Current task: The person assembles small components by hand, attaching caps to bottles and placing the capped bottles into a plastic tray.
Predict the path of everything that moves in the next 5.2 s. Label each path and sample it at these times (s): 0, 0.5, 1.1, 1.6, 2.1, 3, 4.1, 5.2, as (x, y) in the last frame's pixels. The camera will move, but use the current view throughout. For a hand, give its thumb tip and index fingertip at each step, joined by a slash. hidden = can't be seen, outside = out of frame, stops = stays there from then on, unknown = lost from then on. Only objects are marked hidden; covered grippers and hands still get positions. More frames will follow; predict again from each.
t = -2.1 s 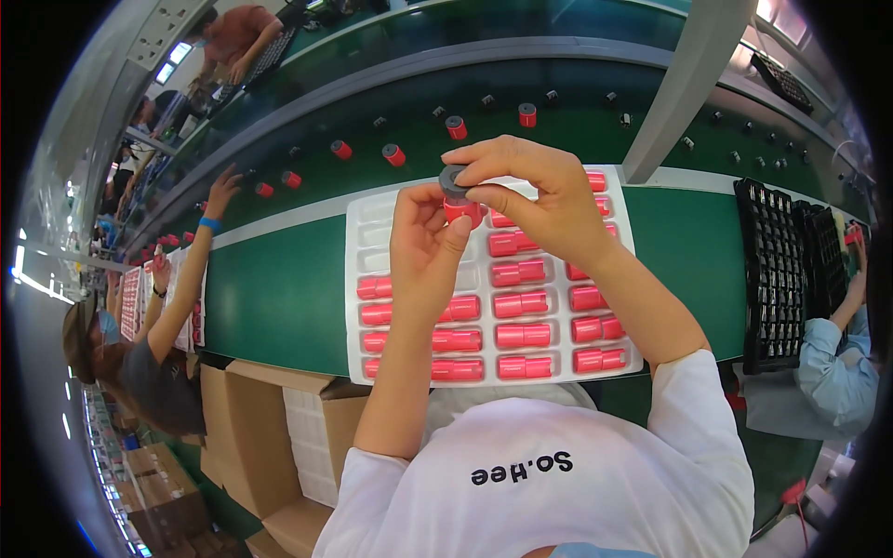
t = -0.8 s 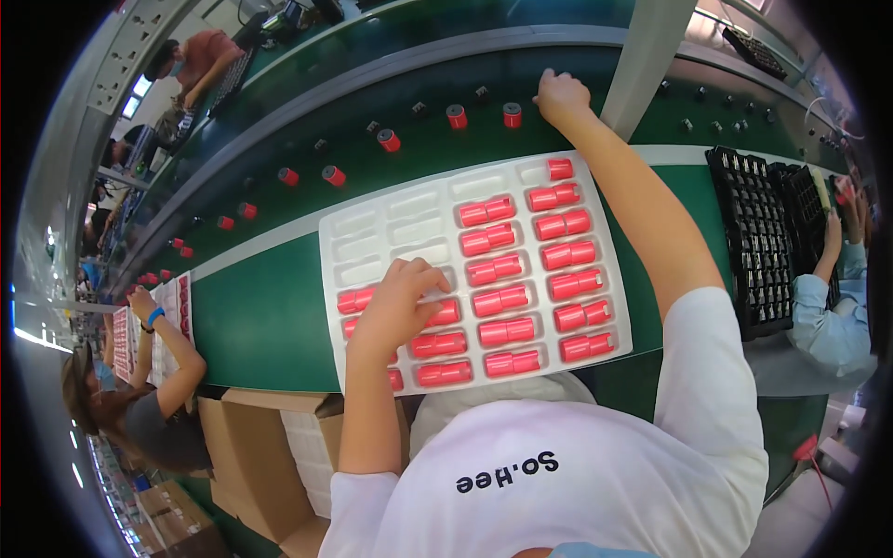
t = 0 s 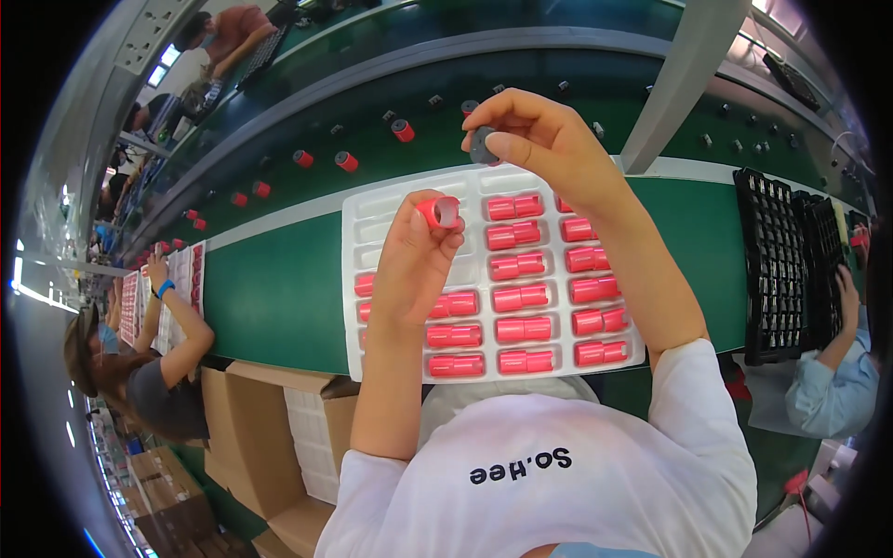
red plastic bottle: (440, 213) (370, 298) (362, 323) (396, 232) (391, 234) (477, 122) (427, 143) (427, 143)
dark gray cap: (483, 145) (310, 299) (346, 317) (363, 222) (386, 230) (489, 113) (421, 133) (421, 133)
red plastic bottle: (527, 205) (527, 205) (527, 205) (527, 205) (527, 205) (527, 205) (528, 156) (514, 162)
dark gray cap: hidden hidden hidden hidden hidden hidden (544, 102) (509, 122)
left hand: (416, 211)/(433, 196) (466, 198)/(481, 192) (477, 211)/(463, 201) (425, 216)/(424, 187) (440, 225)/(418, 196) (476, 208)/(447, 177) (535, 168)/(513, 150) (523, 177)/(501, 152)
right hand: (483, 152)/(475, 131) (497, 185)/(481, 159) (479, 204)/(475, 182) (493, 157)/(473, 143) (456, 210)/(446, 192) (509, 111)/(511, 98) (542, 102)/(541, 96) (533, 121)/(521, 106)

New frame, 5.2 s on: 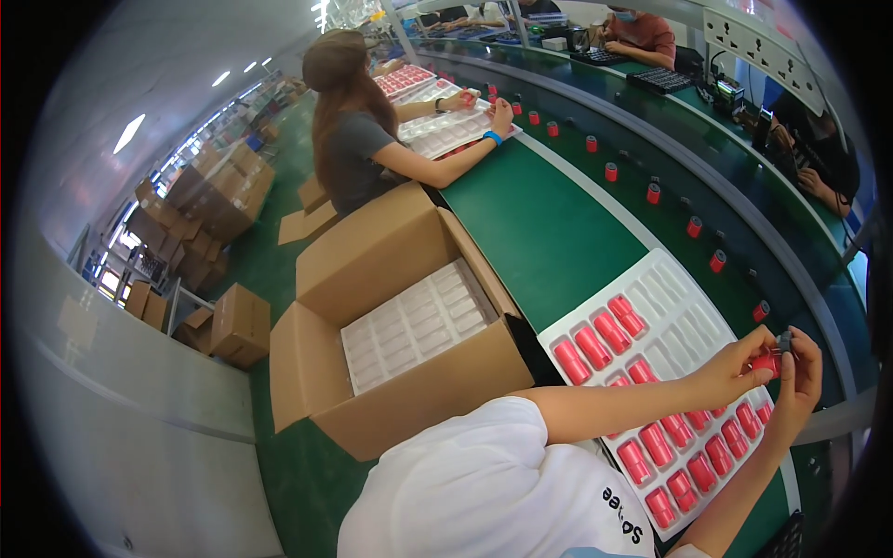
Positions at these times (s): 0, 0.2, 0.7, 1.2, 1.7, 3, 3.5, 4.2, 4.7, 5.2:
red plastic bottle: (765, 363) (756, 356) (736, 339) (731, 338) (724, 330) hidden hidden (769, 334) stops
dark gray cap: (783, 342) (771, 342) (747, 333) (735, 330) (720, 319) hidden hidden (775, 327) stops
red plastic bottle: (721, 370) (721, 370) (721, 370) (721, 370) hidden (728, 349) (739, 328) (733, 358) (739, 363) (740, 369)
dark gray cap: hidden hidden hidden hidden hidden (780, 354) (783, 347) (770, 351) (762, 352) (754, 361)
left hand: (763, 375)/(771, 351) (763, 362)/(766, 341) (741, 353)/(752, 323) (747, 352)/(750, 321) (738, 333)/(732, 309) (723, 356)/(730, 343) (736, 309)/(745, 310) (740, 318)/(741, 359) (743, 334)/(745, 352) (741, 340)/(748, 359)
right hand: (789, 356)/(795, 342) (774, 357)/(777, 343) (765, 347)/(777, 323) (753, 353)/(759, 337) (732, 344)/(741, 330) (772, 351)/(776, 340) (780, 343)/(784, 346) (756, 361)/(765, 354) (760, 367)/(766, 357) (756, 376)/(762, 369)

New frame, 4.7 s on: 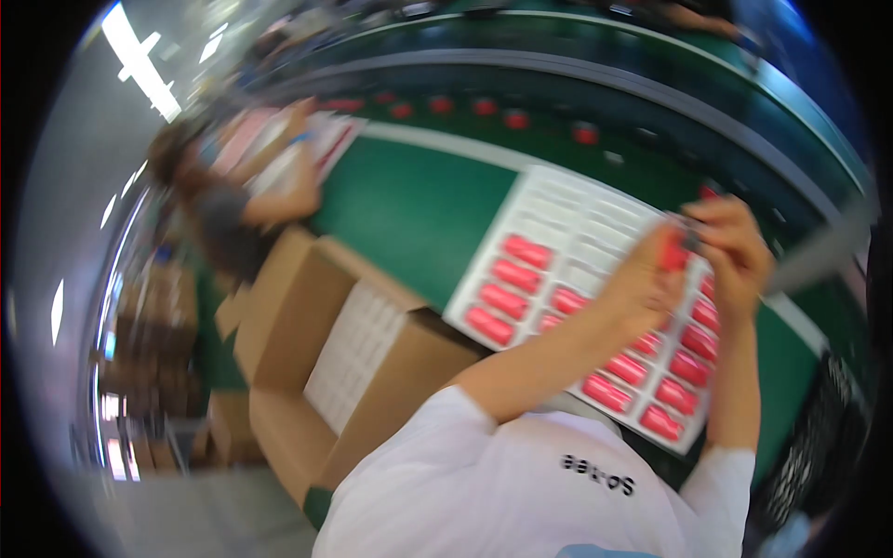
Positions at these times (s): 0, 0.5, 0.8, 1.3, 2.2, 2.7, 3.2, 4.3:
red plastic bottle: (673, 251) (676, 256) (697, 272) (692, 266) (669, 242) (746, 233) hidden hidden
dark gray cap: (689, 234) (696, 240) (723, 259) (708, 240) hidden hidden hidden (719, 207)
red plastic bottle: (673, 294) (673, 294) (673, 294) (673, 294) (673, 294) (673, 294) (668, 295) (638, 223)
left hand: (663, 217)/(676, 235) (666, 223)/(683, 240) (685, 237)/(703, 254) (677, 229)/(695, 264) (657, 209)/(670, 217) (628, 275)/(625, 257) (655, 300)/(666, 281) (642, 224)/(645, 210)
right hand: (698, 247)/(700, 235) (700, 258)/(701, 250) (718, 275)/(723, 268) (710, 261)/(708, 250) (670, 244)/(677, 220) (748, 229)/(754, 223) (705, 218)/(701, 198) (693, 212)/(690, 206)

